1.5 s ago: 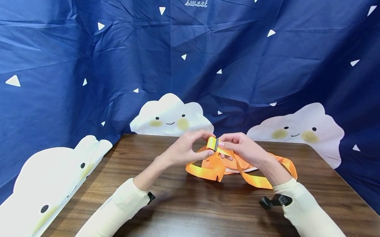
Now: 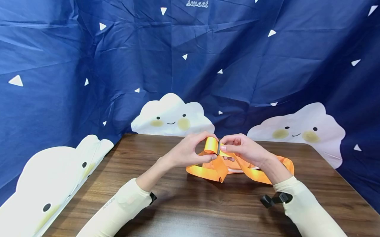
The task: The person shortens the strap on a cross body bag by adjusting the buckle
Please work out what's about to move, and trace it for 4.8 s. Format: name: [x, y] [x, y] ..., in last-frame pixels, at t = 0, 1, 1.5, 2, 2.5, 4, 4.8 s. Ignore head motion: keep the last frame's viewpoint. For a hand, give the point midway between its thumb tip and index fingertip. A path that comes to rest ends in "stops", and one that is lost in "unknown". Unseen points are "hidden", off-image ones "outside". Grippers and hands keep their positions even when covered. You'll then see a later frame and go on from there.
right hand: [225, 149] [224, 149] [227, 145] [239, 133] [236, 135] [225, 142] [224, 144]

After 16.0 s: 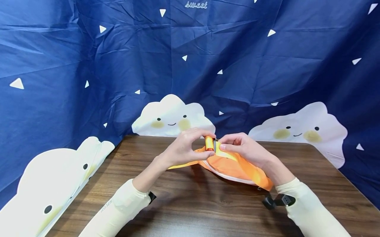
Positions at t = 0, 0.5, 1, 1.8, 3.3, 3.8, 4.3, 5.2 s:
right hand: [224, 147] [223, 145] [226, 146] [237, 135] [225, 150] [228, 147] stops

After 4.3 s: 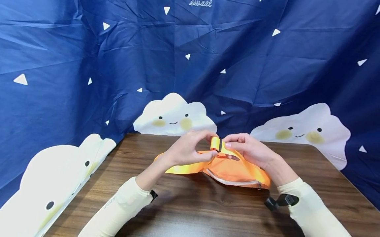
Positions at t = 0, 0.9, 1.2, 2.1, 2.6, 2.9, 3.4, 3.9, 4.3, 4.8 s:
right hand: [228, 147] [230, 146] [229, 147] [229, 148] [226, 151] [226, 150] [227, 147] [237, 139] [237, 140] [226, 150]

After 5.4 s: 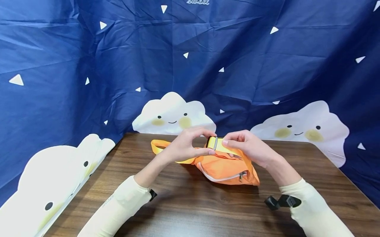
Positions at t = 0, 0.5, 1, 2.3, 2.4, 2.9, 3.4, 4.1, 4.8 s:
orange cross-body bag: [227, 167] [226, 167] [224, 164] [222, 162] [222, 162] [222, 163] [220, 162] [221, 164] [223, 165]
left hand: [219, 146] [219, 144] [215, 139] [214, 137] [214, 138] [218, 143] [217, 144] [218, 148] [214, 149]
right hand: [226, 146] [224, 144] [228, 144] [227, 143] [227, 143] [225, 144] [224, 144] [224, 145] [241, 131]

